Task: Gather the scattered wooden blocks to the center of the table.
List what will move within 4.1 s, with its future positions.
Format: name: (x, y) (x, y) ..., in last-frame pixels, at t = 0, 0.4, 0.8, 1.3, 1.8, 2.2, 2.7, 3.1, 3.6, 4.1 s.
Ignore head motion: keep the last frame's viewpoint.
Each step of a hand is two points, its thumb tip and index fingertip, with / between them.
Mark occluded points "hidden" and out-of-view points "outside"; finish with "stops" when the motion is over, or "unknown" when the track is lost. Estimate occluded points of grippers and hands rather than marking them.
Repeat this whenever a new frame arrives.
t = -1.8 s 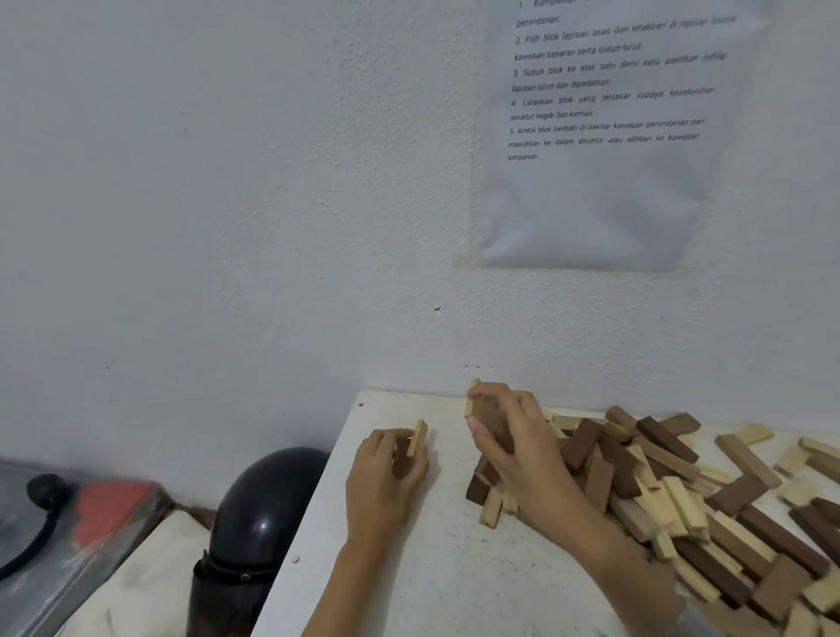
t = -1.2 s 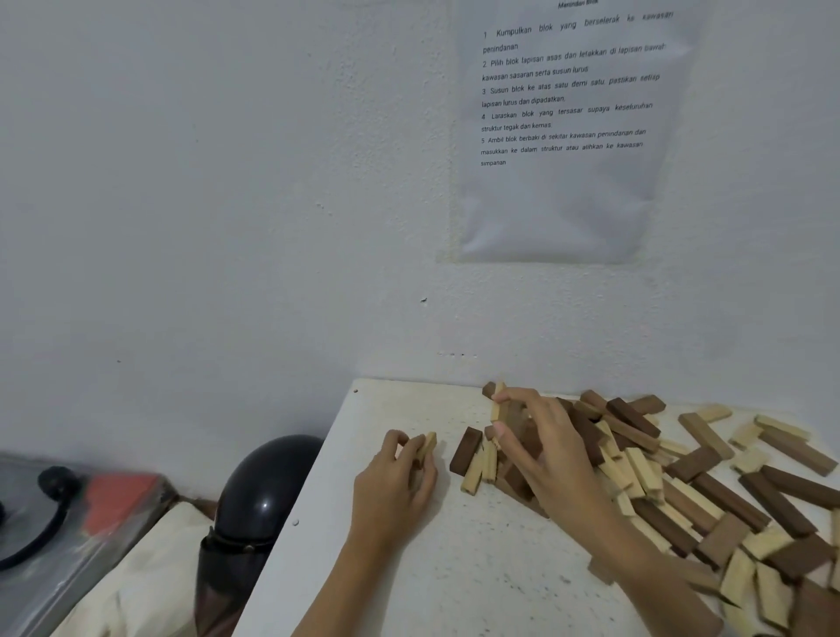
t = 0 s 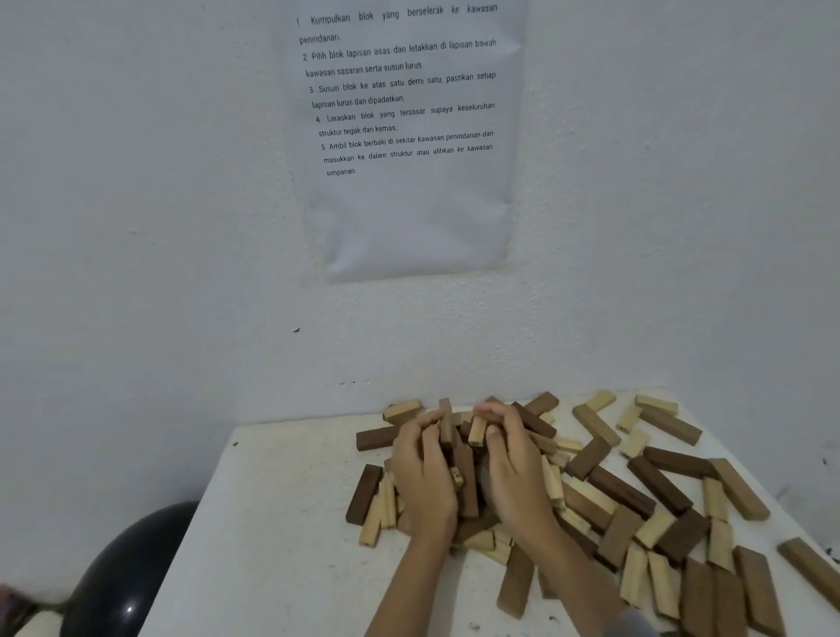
handful of dark and pale blocks: hidden hidden outside outside outside outside (602, 570) (467, 442) (461, 433) (438, 435)
handful of brown wooden blocks: (728, 598) (728, 598) (728, 598) (728, 598) (742, 603) (744, 605) (708, 554) (523, 428) (490, 443) hidden
left hand: (428, 429)/(446, 414) (430, 424)/(455, 402) (522, 488)/(531, 460) outside/(651, 573) outside/(679, 612) outside/(653, 600) (622, 583)/(584, 520) (477, 451)/(454, 412) (463, 428)/(454, 397) (570, 462)/(561, 414)
right hand: (491, 423)/(474, 408) (511, 419)/(486, 399) (630, 477)/(603, 458) (767, 569)/(772, 536) (709, 586)/(764, 553) (706, 602)/(759, 562) (651, 563)/(715, 506) (496, 433)/(533, 399) (490, 429)/(486, 404) (614, 446)/(604, 424)

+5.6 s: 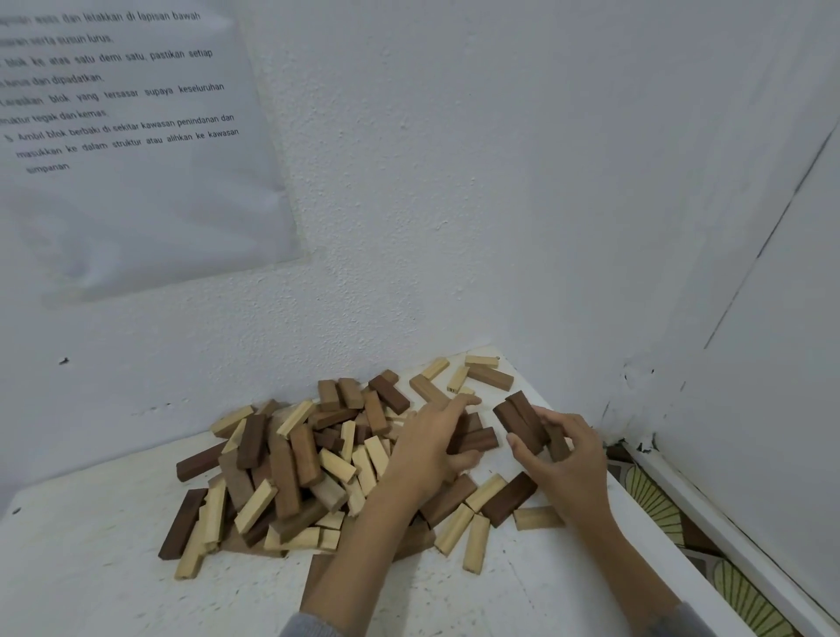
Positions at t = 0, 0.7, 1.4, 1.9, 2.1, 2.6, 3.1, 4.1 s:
handful of dark wooden blocks: (472, 435) (266, 417) (308, 410) hidden hidden hidden hidden hidden
handful of dark wooden blocks: (528, 423) (312, 397) (333, 379) (333, 379) (333, 379) (333, 379) (333, 379) hidden
pair of pale and brown blocks: (429, 381) (429, 381) (431, 384) (432, 386) (434, 384) (445, 383) (445, 383) (401, 374)
handful of mostly pale blocks: (479, 377) (479, 377) (479, 377) (467, 384) (463, 389) (487, 396) (489, 405) (472, 402)
left hand: (480, 448)/(481, 396) (284, 415)/(250, 383) (332, 406)/(335, 368) (436, 400)/(442, 360) (438, 400)/(444, 371) (446, 388)/(449, 365) (453, 390)/(452, 369) (418, 384)/(403, 339)
right hand: (503, 440)/(528, 410) (306, 407)/(321, 380) (381, 388)/(368, 360) (463, 416)/(451, 357) (455, 410)/(445, 372) (473, 404)/(476, 389) (474, 411)/(483, 395) (465, 413)/(472, 400)

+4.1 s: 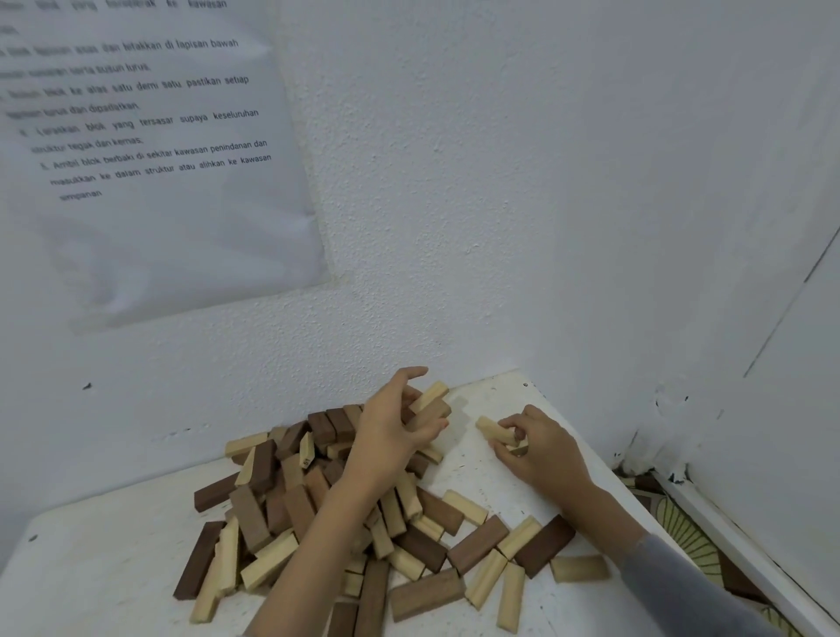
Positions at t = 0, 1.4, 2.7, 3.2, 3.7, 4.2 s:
pair of pale and brown blocks: (428, 406) (269, 436) hidden hidden hidden hidden
handful of mostly pale blocks: (499, 432) (308, 453) hidden hidden hidden hidden
bunch of pale and brown blocks: hidden hidden (488, 568) (476, 561) (403, 553) (377, 574)
bunch of pale and dark blocks: (546, 545) (546, 545) (551, 568) (551, 564) (509, 574) (491, 599)
left hand: (446, 417)/(430, 368) (265, 440)/(279, 415) (520, 596)/(487, 502) (510, 589)/(466, 492) (432, 575)/(389, 492) (406, 596)/(365, 510)
right hand: (492, 445)/(499, 431) (330, 383)/(303, 400) (540, 588)/(534, 535) (543, 587)/(566, 558) (523, 541)/(528, 544) (474, 576)/(489, 527)

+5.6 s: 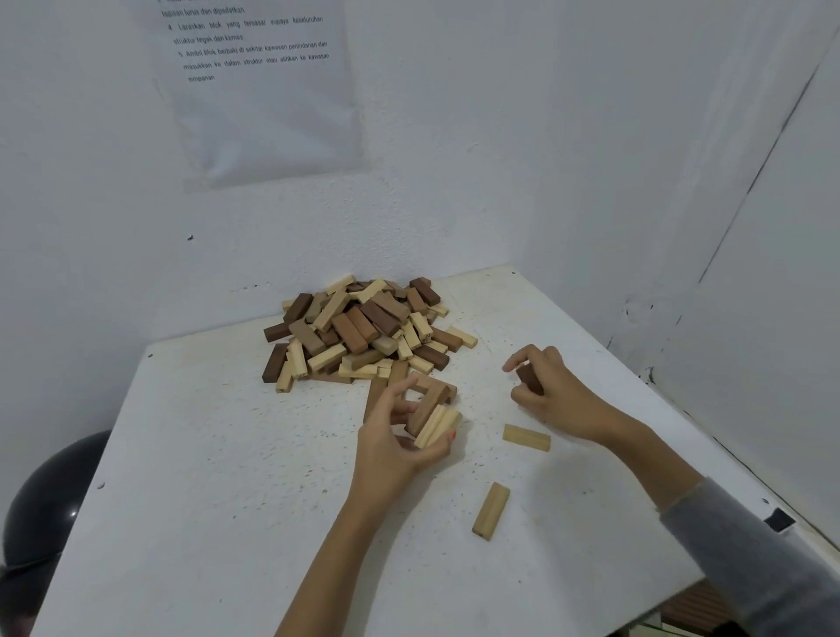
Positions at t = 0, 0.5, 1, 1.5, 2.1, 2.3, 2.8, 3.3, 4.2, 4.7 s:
pile of wooden blocks: (361, 331) (361, 331) (361, 331) (361, 331) (361, 331) (361, 331) (361, 331) (352, 327) (373, 321) (388, 314)
bunch of pale and brown blocks: (433, 416) (421, 421) (393, 431) (357, 400) (325, 298) (329, 292) hidden hidden hidden hidden
bunch of pale and dark blocks: (530, 378) (520, 443) (498, 503) (431, 390) (362, 281) (361, 277) (351, 282) hidden hidden hidden
left hand: (450, 434)/(423, 376) (403, 410)/(429, 392) (374, 419)/(406, 396) (364, 398)/(352, 360) (325, 302)/(320, 276) (333, 289)/(326, 265) (309, 316)/(262, 281) (322, 388)/(277, 300) (361, 372)/(321, 296) (401, 359)/(339, 296)
right hand: (517, 386)/(504, 374) (509, 441)/(496, 423) (486, 530)/(459, 497) (411, 393)/(399, 374) (352, 272)/(348, 266) (356, 271)/(349, 262) (343, 323)/(358, 265) (335, 388)/(357, 322) (373, 363)/(377, 311) (407, 351)/(400, 300)

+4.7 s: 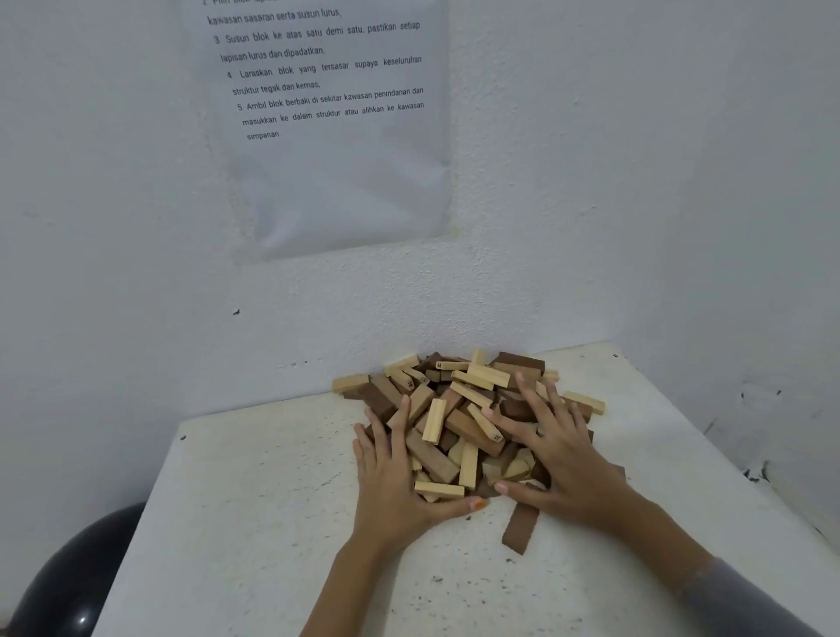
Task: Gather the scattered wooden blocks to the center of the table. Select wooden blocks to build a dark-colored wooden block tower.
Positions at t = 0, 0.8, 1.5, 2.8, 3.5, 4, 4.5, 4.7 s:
medium brown wooden block: hidden hidden hidden (403, 410) (405, 389) (385, 413) (387, 598) outside
dark brown wooden block: hidden hidden hidden hidden (447, 357) (457, 363) (429, 585) outside
tan wooden block: hidden hidden hidden hidden (474, 344) (486, 365) (468, 543) (466, 608)
left hand: (486, 500)/(405, 392) (521, 511)/(419, 400) (458, 505)/(488, 470) (409, 395)/(422, 375) (401, 374)/(409, 358) (376, 383)/(383, 361) (378, 551)/(393, 524) (387, 615)/(399, 589)
right hand: (491, 483)/(484, 407) (523, 465)/(520, 389) (521, 478)/(512, 452) (483, 368)/(480, 355) (459, 356)/(458, 346) (440, 358)/(448, 340) (424, 524)/(419, 529) (419, 585)/(416, 592)

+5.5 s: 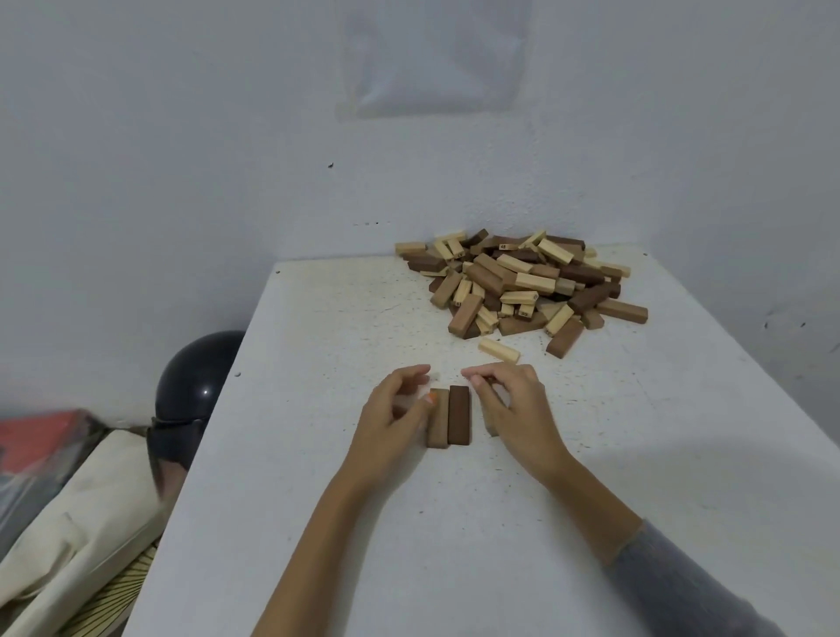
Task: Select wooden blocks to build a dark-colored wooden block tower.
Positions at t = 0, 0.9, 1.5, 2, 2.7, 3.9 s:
medium brown wooden block: (437, 418) (437, 417) (438, 419) (441, 421) (437, 425) (279, 381)
dark brown wooden block: (459, 415) (459, 415) (458, 420) (460, 421) (458, 426) (298, 379)
tan wooden block: (495, 407) (495, 398) (481, 420) (481, 421) (479, 423) (316, 376)
left hand: (429, 393)/(434, 367) (458, 452)/(438, 366) (453, 453)/(436, 365) (457, 457)/(440, 369) (453, 460)/(440, 371) (291, 408)/(281, 328)
right hand: (475, 373)/(460, 368) (473, 428)/(488, 366) (462, 457)/(466, 356) (464, 458)/(466, 359) (462, 460)/(458, 370) (298, 406)/(301, 337)

